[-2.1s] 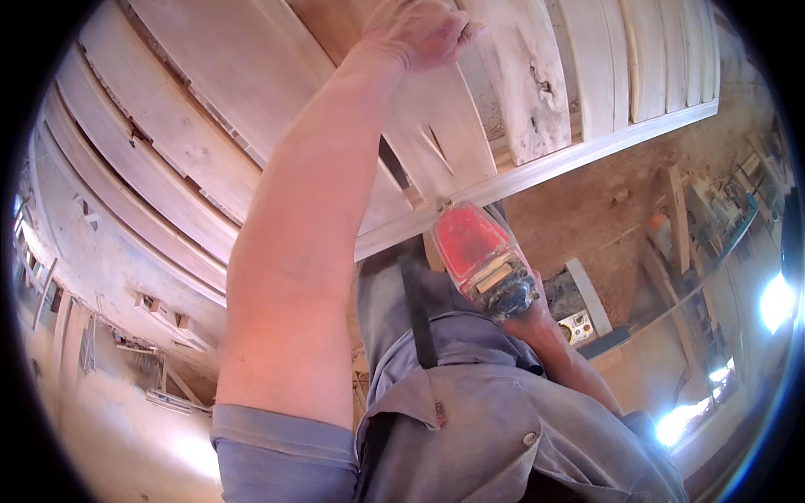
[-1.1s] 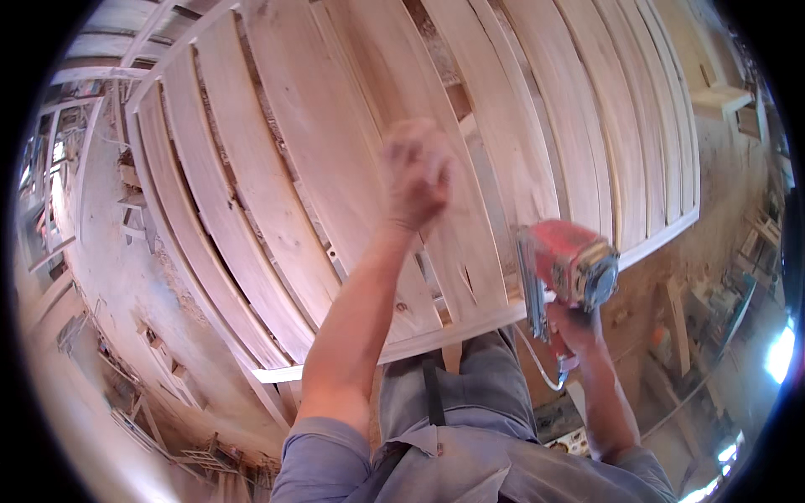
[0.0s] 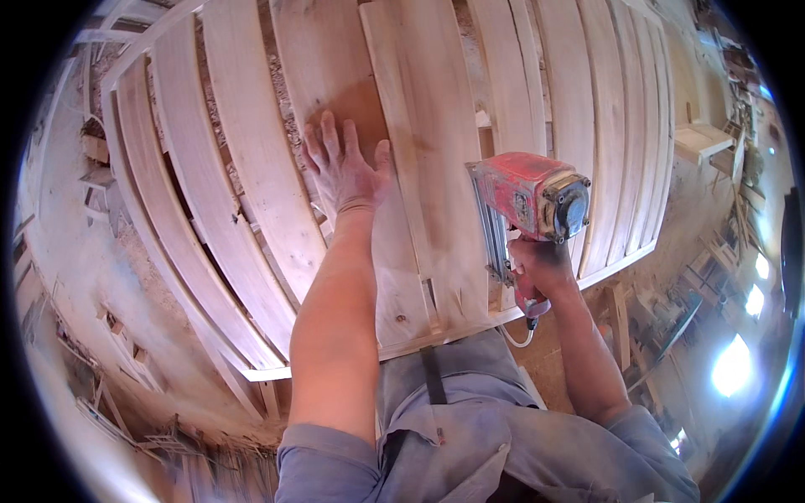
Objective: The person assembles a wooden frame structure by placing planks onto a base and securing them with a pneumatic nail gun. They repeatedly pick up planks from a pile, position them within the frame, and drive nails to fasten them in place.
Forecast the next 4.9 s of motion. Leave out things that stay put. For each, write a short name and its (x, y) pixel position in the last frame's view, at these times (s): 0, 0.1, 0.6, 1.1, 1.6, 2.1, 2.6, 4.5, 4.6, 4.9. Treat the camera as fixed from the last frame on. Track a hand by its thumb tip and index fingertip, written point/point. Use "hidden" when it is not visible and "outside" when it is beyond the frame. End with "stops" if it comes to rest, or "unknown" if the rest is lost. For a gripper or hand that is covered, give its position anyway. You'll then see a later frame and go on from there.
red pneumatic nail gun: (528, 207) (535, 206) (539, 168) outside outside outside outside (561, 315) (563, 316) (573, 331)
narrow wooden spacer strip: (399, 145) (399, 145) (399, 145) (399, 145) (399, 145) (399, 145) (399, 145) (404, 193) (401, 194) (396, 232)
left hand: (381, 144)/(348, 122) (381, 144)/(348, 122) (377, 149)/(344, 127) (382, 149)/(347, 128) (386, 151)/(351, 132) (385, 152)/(350, 131) (378, 155)/(348, 132) (418, 167)/(386, 137) (414, 167)/(383, 137) (415, 237)/(385, 215)
right hand: (516, 249)/(514, 243) (523, 244)/(522, 241) (533, 210)/(528, 192) outside outside outside outside (554, 324)/(548, 316) (557, 325)/(551, 316) (567, 336)/(563, 322)

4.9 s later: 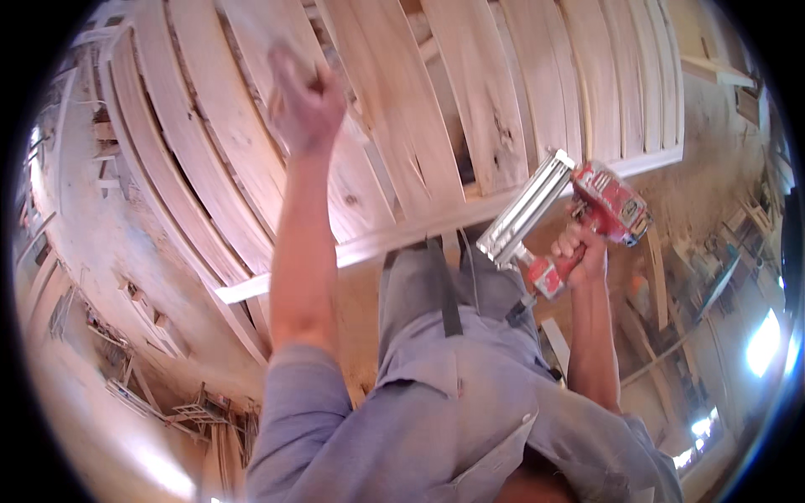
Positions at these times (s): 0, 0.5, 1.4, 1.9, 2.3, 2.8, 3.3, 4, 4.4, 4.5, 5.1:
red pneumatic nail gun: (582, 216) (355, 122) (313, 131) (313, 131) (313, 131) (311, 132) (374, 177) (588, 160) (592, 138) (598, 119) (548, 11)
narrow wooden spacer strip: (312, 78) (173, 97) outside outside outside stops
wooden plank with dark knot holes: (475, 69) (475, 69) (455, 10) (449, 5) (451, 10) (464, 18) (464, 18) (448, 9) stops
left hand: (324, 72)/(279, 48) (171, 80)/(98, 128) (420, 21)/(388, 4) (425, 20)/(390, 7) (386, 74)/(350, 52) (347, 164)/(304, 151) (394, 227)/(344, 212) (483, 16)/outside (463, 25)/outside (451, 18)/outside (441, 12)/outside
right hand: (576, 227)/(569, 209) (349, 145)/(345, 140) (492, 80)/(498, 52) (487, 87)/(485, 51) (492, 91)/(495, 59) (421, 186)/(414, 166) (371, 219)/(370, 207) (568, 186)/(573, 185) (578, 168)/(580, 166) (581, 150)/(584, 146) (534, 40)/(537, 45)

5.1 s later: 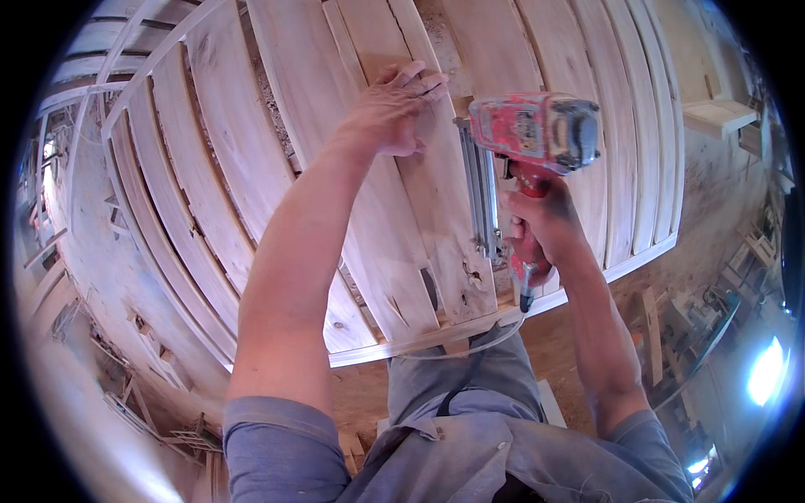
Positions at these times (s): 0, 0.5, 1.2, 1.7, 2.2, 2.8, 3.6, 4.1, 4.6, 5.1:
red pneumatic nail gun: (526, 153) (513, 152) (460, 154) (547, 317) (530, 342) (520, 352) (487, 362) (493, 361) (549, 344) (582, 119)
left hand: (418, 138)/(443, 85) (404, 136)/(432, 78) (420, 181)/(373, 139) (424, 174)/(368, 126) (414, 162)/(363, 122) (418, 172)/(361, 122) (418, 175)/(363, 125) (421, 171)/(365, 117) (422, 163)/(362, 124) (415, 49)/(374, 21)
right hand: (505, 196)/(510, 196) (503, 198)/(502, 190) (466, 205)/(469, 203) (531, 343)/(535, 332) (518, 368)/(521, 361) (503, 372)/(503, 369) (475, 386)/(480, 369) (480, 386)/(487, 368) (531, 367)/(535, 354) (582, 163)/(578, 147)

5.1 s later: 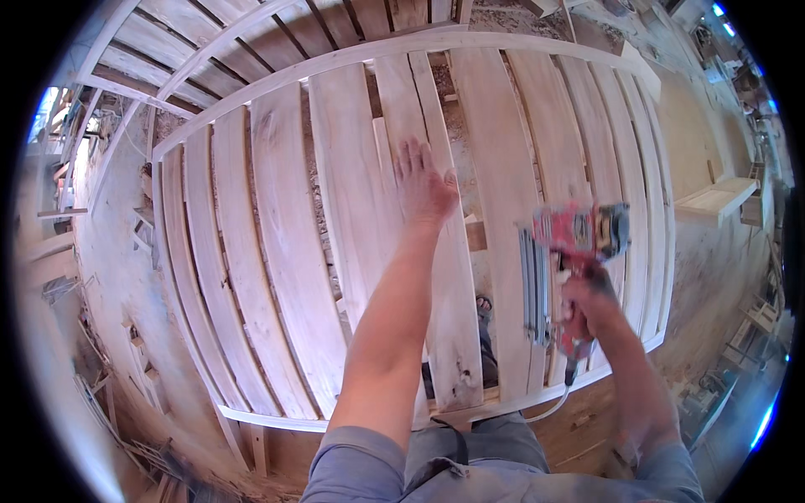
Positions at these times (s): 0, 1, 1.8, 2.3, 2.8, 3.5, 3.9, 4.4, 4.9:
red pneumatic nail gun: (569, 249) (456, 38) (462, 35) (457, 36) (440, 39) (453, 28) (434, 38) (415, 35) (425, 33)
left hand: (444, 173)/(414, 142) (458, 154)/(430, 129) (445, 99)/(395, 77) (443, 98)/(396, 76) (445, 99)/(395, 76) (446, 97)/(397, 76) (452, 95)/(396, 76) (452, 91)/(394, 79) (427, 94)/(390, 79)
right hand: (564, 287)/(563, 272) (463, 65)/(467, 66) (469, 61)/(473, 59) (468, 65)/(473, 68) (457, 64)/(464, 65) (462, 53)/(467, 52) (452, 61)/(462, 64) (435, 58)/(440, 55) (446, 57)/(449, 59)

